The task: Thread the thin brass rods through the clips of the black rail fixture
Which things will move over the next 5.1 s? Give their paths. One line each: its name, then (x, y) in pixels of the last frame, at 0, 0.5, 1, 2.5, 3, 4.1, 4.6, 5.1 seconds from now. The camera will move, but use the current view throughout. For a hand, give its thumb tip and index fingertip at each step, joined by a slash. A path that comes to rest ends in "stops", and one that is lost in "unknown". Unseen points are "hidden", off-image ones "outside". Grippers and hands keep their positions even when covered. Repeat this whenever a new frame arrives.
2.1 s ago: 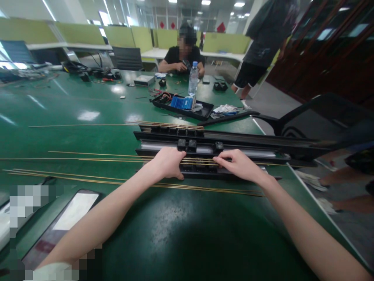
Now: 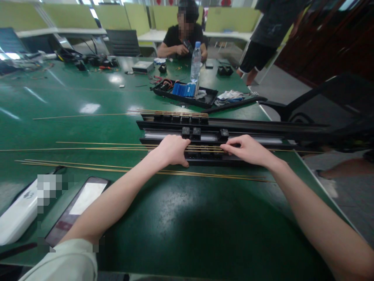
right hand: (221, 147)/(226, 155) (225, 146)/(229, 155) (233, 147)/(238, 155) (253, 148)/(260, 156) (258, 148)/(265, 156) (274, 149)/(283, 157) unknown

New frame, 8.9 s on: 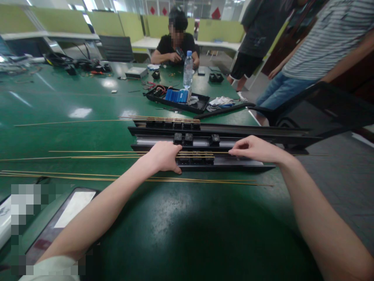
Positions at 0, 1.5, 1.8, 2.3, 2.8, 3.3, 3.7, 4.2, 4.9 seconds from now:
right hand: (230, 153)/(233, 157) (251, 154)/(253, 157) (256, 153)/(257, 157) (245, 148)/(243, 149) (210, 151)/(218, 159) (205, 151)/(214, 158) (207, 151)/(216, 158) (208, 151)/(217, 159) (213, 151)/(222, 159)

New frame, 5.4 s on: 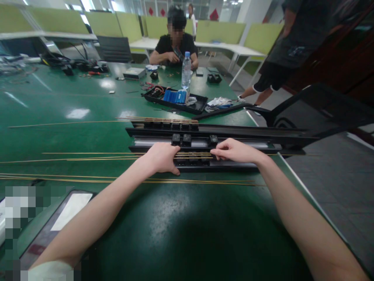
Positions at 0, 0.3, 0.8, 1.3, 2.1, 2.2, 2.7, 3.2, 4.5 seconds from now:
right hand: (212, 153)/(221, 161) (213, 152)/(222, 161) (217, 152)/(223, 161) (222, 152)/(228, 161) (227, 153)/(233, 161) (228, 153)/(233, 161) (238, 154)/(242, 161) (247, 153)/(248, 159) (200, 152)/(209, 160)

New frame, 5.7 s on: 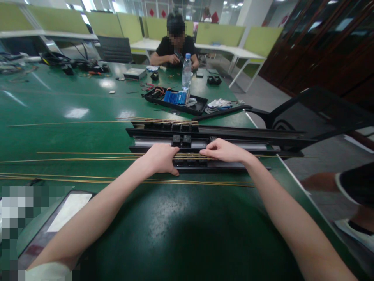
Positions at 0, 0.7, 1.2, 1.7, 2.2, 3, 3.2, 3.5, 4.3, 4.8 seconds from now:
right hand: (201, 152)/(213, 160) (201, 153)/(211, 160) (202, 153)/(213, 160) (205, 154)/(213, 160) (209, 154)/(213, 160) (215, 154)/(222, 161) (216, 154)/(223, 161) (218, 154)/(226, 161) (226, 155)/(230, 160) (220, 151)/(224, 158)

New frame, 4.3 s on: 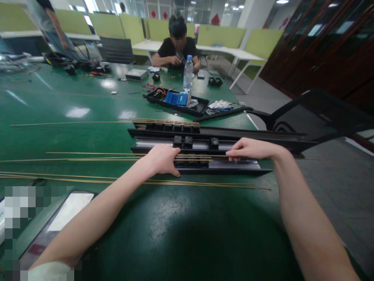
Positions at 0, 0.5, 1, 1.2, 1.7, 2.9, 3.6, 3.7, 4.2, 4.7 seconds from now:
left hand: (180, 175)/(176, 157) (180, 175)/(176, 157) (179, 175)/(175, 157) (179, 175)/(175, 157) (178, 175)/(174, 156) (191, 169)/(190, 157) (179, 169)/(185, 156) (177, 169)/(185, 155) (164, 169)/(167, 157) (160, 167)/(163, 157)
right hand: (229, 156)/(232, 162) (223, 153)/(226, 159) (211, 153)/(215, 160) (215, 154)/(220, 161) (211, 155)/(216, 163) (197, 167)/(195, 158) (201, 167)/(198, 159) (201, 168)/(197, 158) (177, 168)/(174, 153) (184, 167)/(181, 143)

